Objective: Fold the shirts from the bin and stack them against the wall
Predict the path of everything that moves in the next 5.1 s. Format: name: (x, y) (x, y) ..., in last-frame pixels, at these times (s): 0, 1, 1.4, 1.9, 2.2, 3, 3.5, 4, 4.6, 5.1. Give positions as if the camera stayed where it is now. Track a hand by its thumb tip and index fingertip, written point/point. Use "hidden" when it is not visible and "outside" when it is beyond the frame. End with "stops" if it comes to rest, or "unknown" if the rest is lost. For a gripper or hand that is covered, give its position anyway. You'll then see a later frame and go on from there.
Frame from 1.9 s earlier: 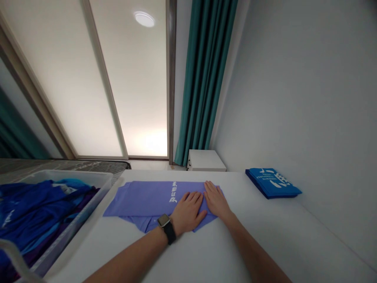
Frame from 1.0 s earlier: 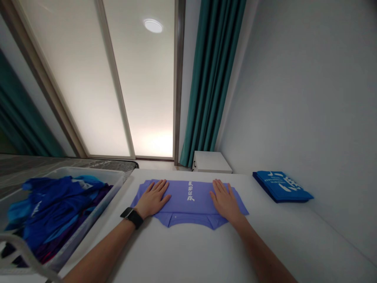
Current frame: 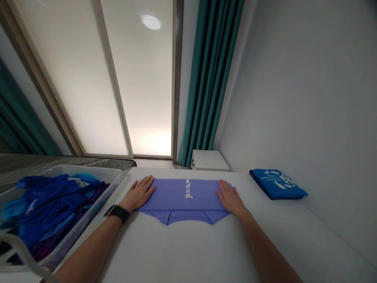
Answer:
left hand: (153, 188)/(154, 178) (150, 178)/(150, 180) (150, 178)/(148, 181) (150, 177)/(148, 180) (150, 176)/(150, 177) (166, 190)/(166, 180) (177, 197)/(178, 185) (179, 201)/(180, 188) (179, 203)/(181, 190) (158, 181)/(160, 179)
right hand: (218, 191)/(220, 182) (206, 196)/(202, 187) (176, 235)/(167, 216) unknown

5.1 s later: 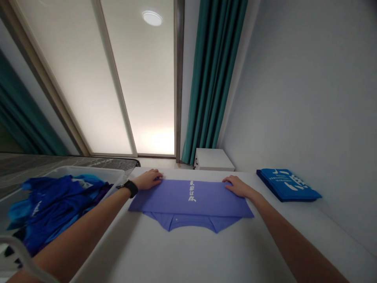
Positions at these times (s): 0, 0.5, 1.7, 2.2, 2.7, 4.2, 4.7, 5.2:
purple shirt with white lettering: (191, 202) (191, 204) (192, 187) (192, 189) (193, 195) (197, 212) stops
left hand: (161, 181)/(163, 180) (153, 187)/(153, 186) (148, 195)/(152, 196) (178, 192)/(181, 181) (183, 198)/(184, 185) (137, 215)/(139, 216) (141, 225)/(138, 225) (141, 217)/(139, 220)
right hand: (226, 186)/(223, 183) (229, 190)/(229, 190) (238, 200)/(230, 196) (210, 190)/(207, 183) (202, 196)/(202, 183) (178, 198)/(174, 189) (158, 188)/(159, 187) (163, 186)/(160, 182)

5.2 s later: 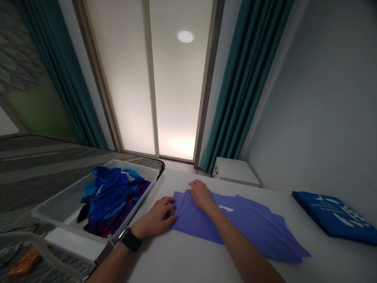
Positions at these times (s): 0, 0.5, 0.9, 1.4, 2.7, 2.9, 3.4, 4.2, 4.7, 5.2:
purple shirt with white lettering: (227, 222) (229, 221) (229, 221) (229, 220) (225, 219) (225, 219) (222, 218) (220, 218) (222, 218) (223, 217)
left hand: (176, 215)/(174, 217) (183, 212)/(189, 200) (182, 210)/(187, 199) (181, 202)/(185, 195) (188, 194)/(190, 192) (193, 194)/(195, 190) (224, 208)/(227, 203) (265, 205)/(264, 205) stops
right hand: (191, 190)/(189, 186) (204, 221)/(198, 209) (204, 223)/(199, 209) (204, 222)/(198, 210) (273, 213)/(269, 204) (274, 214)/(268, 208) (274, 216)/(267, 210) (281, 216)/(272, 207) (291, 223)/(282, 220) (290, 239)/(291, 248)

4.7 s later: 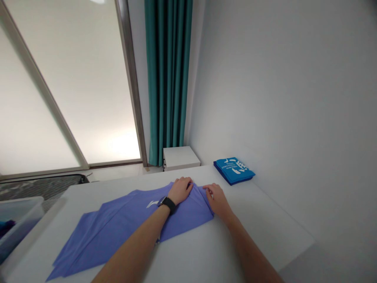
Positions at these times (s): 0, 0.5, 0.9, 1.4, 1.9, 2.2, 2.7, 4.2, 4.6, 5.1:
purple shirt with white lettering: (146, 220) (146, 220) (146, 220) (145, 220) (147, 220) (149, 220) (149, 220) (137, 224) (135, 225) (134, 225)
left hand: (192, 185)/(192, 186) (192, 183)/(192, 184) (193, 183)/(192, 183) (192, 183)/(192, 183) (198, 208)/(198, 193) (195, 208)/(195, 194) (160, 215)/(161, 199) (85, 217)/(94, 208) (85, 217)/(93, 212) (84, 217)/(92, 212)
right hand: (208, 191)/(203, 191) (208, 204)/(209, 211) (211, 204)/(211, 213) (210, 207)/(212, 214) (211, 207)/(212, 212) (202, 202)/(194, 196) (183, 207)/(181, 195) (186, 191)/(182, 183) (185, 189)/(179, 182) (184, 192)/(179, 189)

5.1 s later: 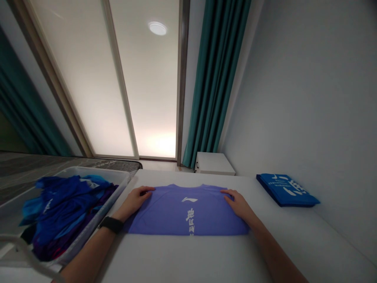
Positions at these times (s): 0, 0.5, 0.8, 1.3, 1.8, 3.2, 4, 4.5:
left hand: (153, 193)/(154, 190) (148, 195)/(150, 195) (145, 195)/(141, 202) (149, 194)/(150, 194) (152, 193)/(150, 195) (179, 194)/(178, 196) (183, 200)/(179, 198) (183, 200)/(178, 201)
right hand: (225, 196)/(219, 192) (231, 200)/(226, 197) (233, 202)/(234, 206) (225, 194)/(221, 194) (224, 195)/(222, 195) (202, 203)/(199, 194) (209, 198)/(210, 200) (211, 197)/(209, 200)

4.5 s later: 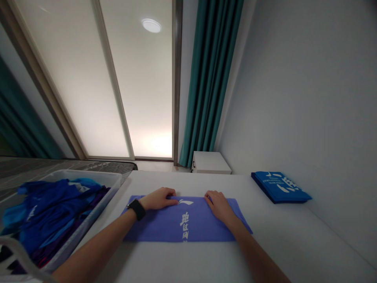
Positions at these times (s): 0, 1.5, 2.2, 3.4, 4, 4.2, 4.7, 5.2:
left hand: (178, 201)/(173, 202) (146, 195)/(148, 198) (184, 216)/(184, 198) (171, 211)/(171, 195) (202, 217)/(201, 199) (215, 213)/(215, 199) (226, 193)/(228, 194) (225, 197)/(228, 198)
right hand: (206, 197)/(205, 200) (214, 196)/(212, 199) (189, 210)/(190, 195) (205, 205)/(206, 193) (213, 202)/(211, 192) (222, 197)/(217, 188) (235, 192)/(231, 193) (236, 192)/(230, 192)

